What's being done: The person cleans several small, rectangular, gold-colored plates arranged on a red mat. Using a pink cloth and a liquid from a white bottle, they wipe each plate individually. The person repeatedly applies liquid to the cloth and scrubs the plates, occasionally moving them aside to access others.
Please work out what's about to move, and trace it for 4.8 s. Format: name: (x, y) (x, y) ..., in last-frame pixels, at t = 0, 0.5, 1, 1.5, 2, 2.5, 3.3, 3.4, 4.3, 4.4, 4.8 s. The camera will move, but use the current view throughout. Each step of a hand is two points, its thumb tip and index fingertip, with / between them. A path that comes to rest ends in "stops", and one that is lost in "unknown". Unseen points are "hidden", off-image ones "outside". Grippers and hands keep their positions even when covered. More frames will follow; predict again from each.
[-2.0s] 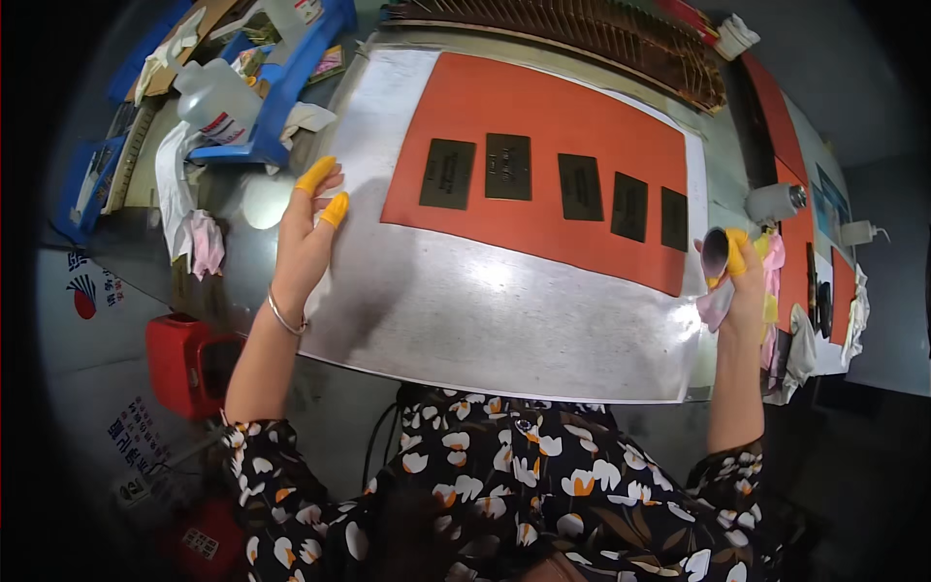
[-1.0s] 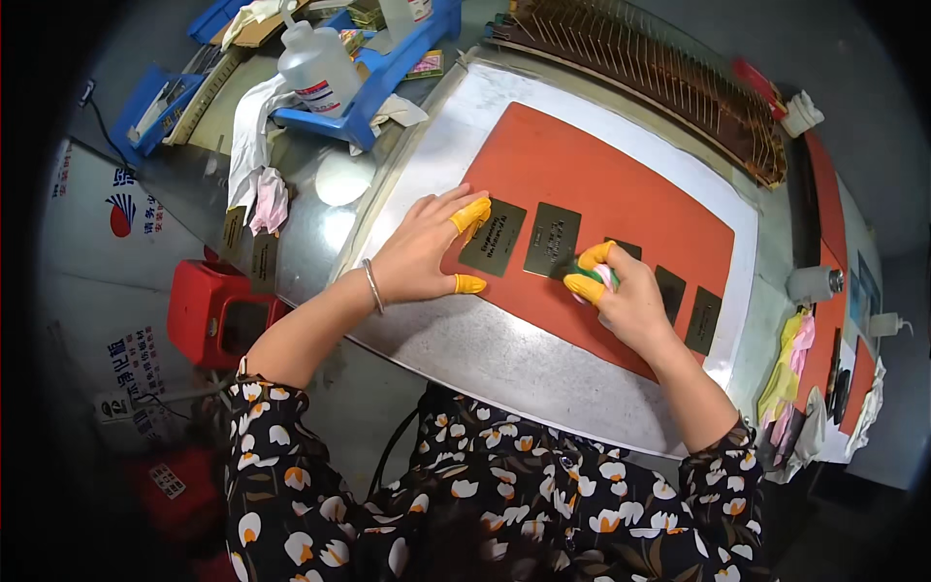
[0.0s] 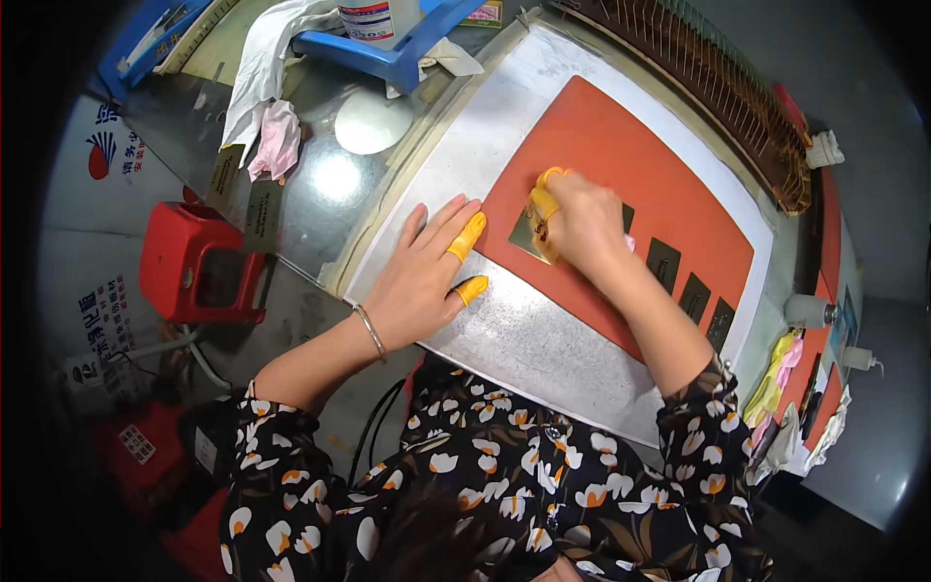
pink cloth wiping pad: (564, 210) (558, 223) (557, 237) (600, 254) (606, 196) (634, 235) (620, 216) (621, 214) (643, 271) (650, 303) (743, 326)
right hand: (544, 201)/(545, 193) (538, 221)/(535, 213) (552, 247)/(546, 242) (603, 268)/(608, 261) (603, 202)/(601, 197) (630, 236)/(631, 231) (605, 242)/(610, 234) (606, 233)/(612, 224) (624, 285)/(627, 279) (662, 307)/(664, 304) (735, 307)/(735, 304)

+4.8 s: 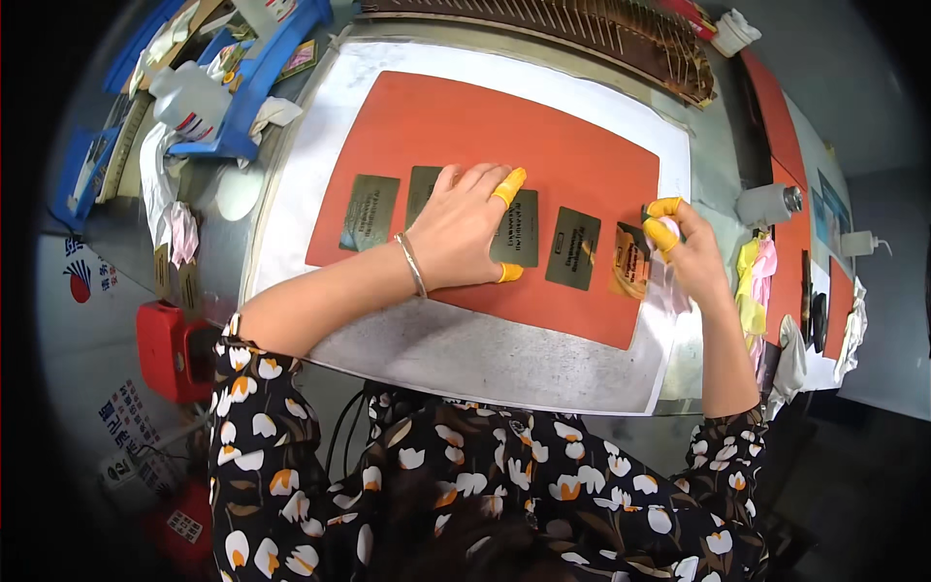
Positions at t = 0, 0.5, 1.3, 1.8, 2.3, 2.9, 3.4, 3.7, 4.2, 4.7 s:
pink cloth wiping pad: (662, 247) (529, 184) (518, 178) (524, 186) (534, 195) (567, 274) (800, 208) (798, 206) (586, 262) (583, 237)
rectangular gold plate: (516, 228) (499, 213) stops
left hand: (506, 259)/(517, 173) (412, 302)/(415, 242) (296, 264)/(288, 229) (296, 265)/(288, 230) (293, 265)/(288, 231) (285, 265)/(282, 228) (276, 258)/(274, 224) (276, 259)/(276, 225) (286, 260)/(283, 225) (287, 267)/(285, 230)
right hand: (643, 229)/(644, 225) (520, 194)/(512, 185) (520, 191)/(507, 185) (522, 195)/(515, 190) (538, 200)/(533, 195) (583, 286)/(585, 280) (802, 200)/(806, 196) (799, 194)/(801, 190) (564, 254)/(569, 245) (567, 243)/(566, 237)

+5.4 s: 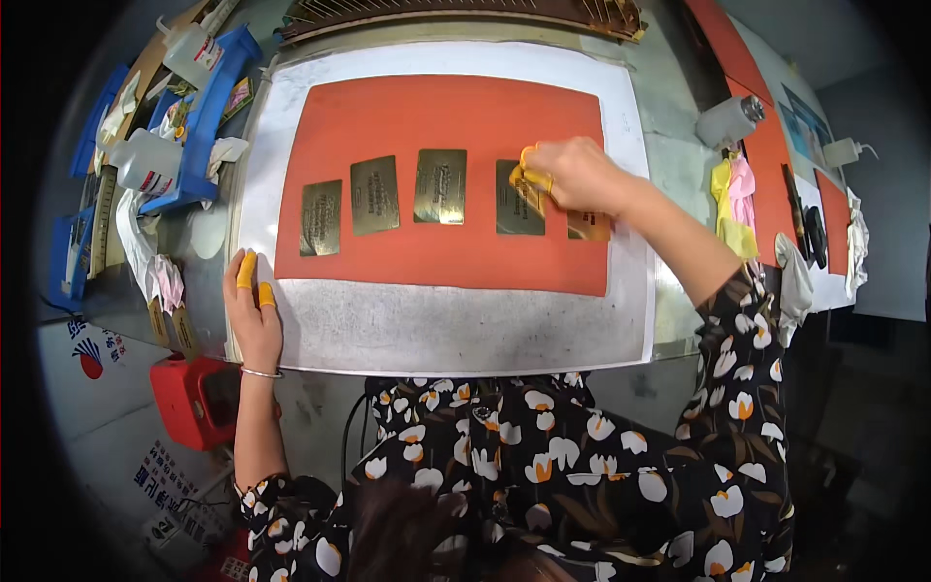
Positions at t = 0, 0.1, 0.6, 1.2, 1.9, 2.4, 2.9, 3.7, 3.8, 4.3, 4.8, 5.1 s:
pink cloth wiping pad: (538, 170) (551, 198) (572, 253) (629, 216) (548, 231) (566, 193) (564, 181) (574, 219) (591, 159) (611, 158) (569, 214) (567, 158)
rectangular gold plate: (588, 218) (588, 218) (588, 218) (577, 215) (567, 195) stops
left hand: (259, 291)/(252, 255) (259, 294)/(252, 258) (249, 281)/(236, 252) (567, 254)/(572, 171) (395, 319)/(388, 275) (408, 327)/(396, 281) (545, 315)/(545, 256) (548, 314)/(543, 258) (546, 316)/(541, 259) (540, 313)/(541, 256) (542, 317)/(540, 260) (506, 309)/(501, 251)
right hand: (547, 191)/(543, 185) (541, 215)/(538, 211) (582, 267)/(583, 264) (627, 217)/(628, 214) (554, 224)/(550, 217) (567, 205)/(565, 199) (562, 183)/(562, 178) (584, 208)/(581, 203) (588, 178)/(586, 173) (605, 161)/(611, 158) (564, 211)/(563, 204) (555, 166)/(553, 162)

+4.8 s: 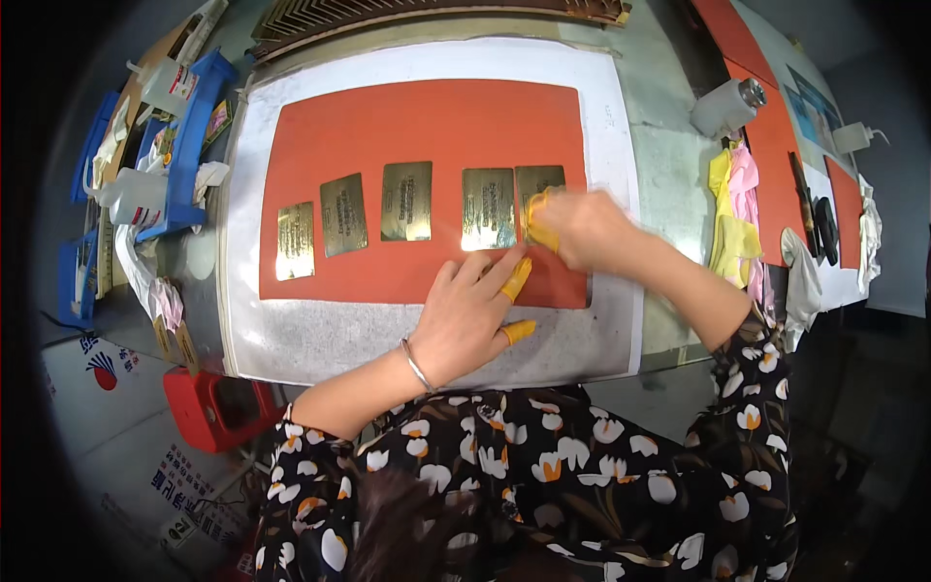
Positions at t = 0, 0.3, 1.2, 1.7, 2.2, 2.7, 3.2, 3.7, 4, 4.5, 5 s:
pink cloth wiping pad: (550, 218) (544, 158) (433, 278) (359, 164) (350, 248) (662, 312) (669, 298) (672, 298) (670, 295) stops
rectangular gold plate: (406, 201) (406, 201) (406, 201) (406, 201) (406, 201) (406, 201) (406, 201) (406, 201) (406, 201) (414, 204) (411, 236)
rectangular gold plate: (489, 208) (489, 208) (489, 208) (489, 208) (489, 208) (495, 211) (500, 214) (504, 217) (508, 213) (474, 204) (474, 204)
rectangular gold plate: (540, 198) (540, 198) (540, 198) (540, 198) (540, 198) (552, 200) (574, 200) (555, 207) stops
left hand: (521, 329)/(517, 270) (481, 324)/(472, 264) (383, 324)/(358, 273) (379, 321)/(350, 270) (300, 320)/(289, 291) (546, 245)/(532, 155) (567, 247)/(579, 153) (506, 253)/(494, 173) (514, 250)/(506, 162) (436, 241)/(409, 171) (410, 270)/(408, 196)
right hand: (545, 215)/(543, 207) (531, 168)/(529, 163) (423, 271)/(423, 264) (355, 184)/(357, 176) (328, 271)/(327, 263) (677, 276)/(659, 271) (684, 261)/(671, 258) (692, 260)/(679, 257) (691, 258)/(679, 257) (680, 257)/(670, 255) (680, 257)/(671, 255)

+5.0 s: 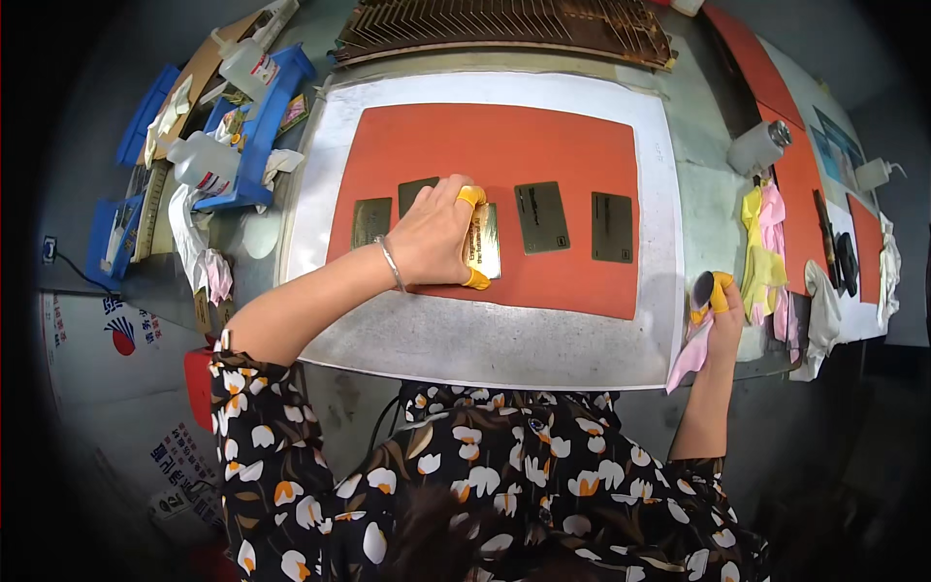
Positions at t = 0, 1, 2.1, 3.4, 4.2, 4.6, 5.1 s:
pink cloth wiping pad: (700, 317) (704, 316) (708, 316) (509, 169) (508, 109) (458, 144) (412, 161)
rectangular gold plate: (371, 226) (371, 226) (370, 243) (352, 233) stops
rectangular gold plate: (416, 198) (432, 232) (415, 231) stops
rectangular gold plate: (484, 240) (463, 228) stops
left hand: (477, 272)/(484, 204) (432, 257)/(438, 197) (378, 267)/(381, 196) (481, 158)/(482, 175) (443, 139)/(460, 142) (353, 111)/(393, 86) (369, 131)/(400, 139)
right hand: (715, 282)/(707, 280) (718, 284)/(713, 278) (723, 283)/(717, 276) (541, 132)/(535, 152) (527, 86)/(519, 118) (408, 37)/(423, 75) (411, 119)/(435, 134)

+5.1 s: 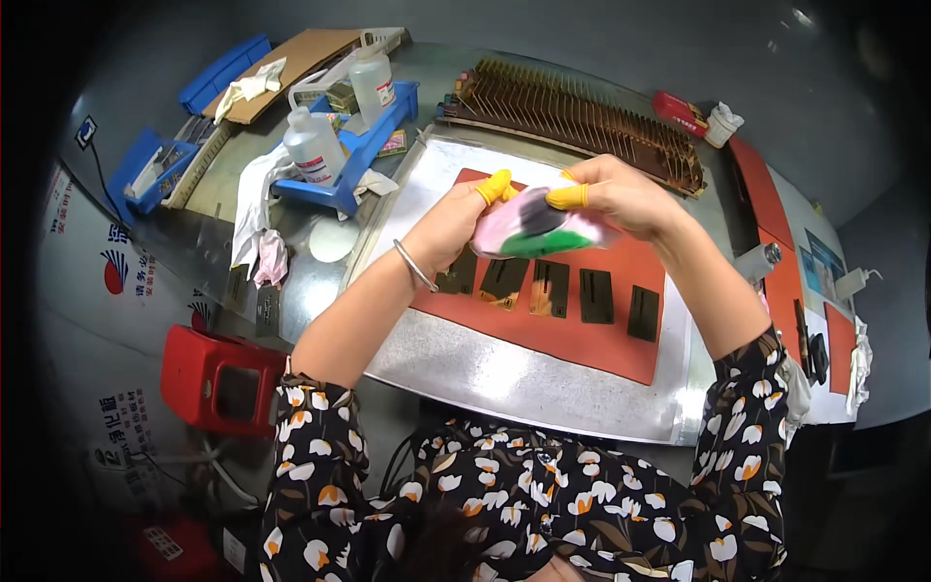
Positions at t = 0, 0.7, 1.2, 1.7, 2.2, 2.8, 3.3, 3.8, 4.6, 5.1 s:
pink cloth wiping pad: (538, 226) (577, 246) (588, 248) (585, 263) (588, 261) (583, 285) (595, 310) (607, 342) (570, 295) (546, 256)
left hand: (512, 191)/(528, 206) (554, 239)/(560, 235) (557, 220)/(565, 224) (570, 231)/(574, 239) (569, 235)/(556, 218) (584, 297)/(601, 271) (602, 329)/(606, 319) (606, 333)/(608, 310) (567, 267)/(577, 275) (551, 277)/(537, 224)
right hand: (552, 195)/(561, 212) (583, 209)/(573, 227) (592, 224)/(578, 236) (614, 216)/(608, 224) (614, 244)/(609, 257) (612, 270)/(611, 268) (601, 318)/(577, 280) (615, 347)/(593, 350) (570, 287)/(578, 276) (540, 260)/(543, 265)

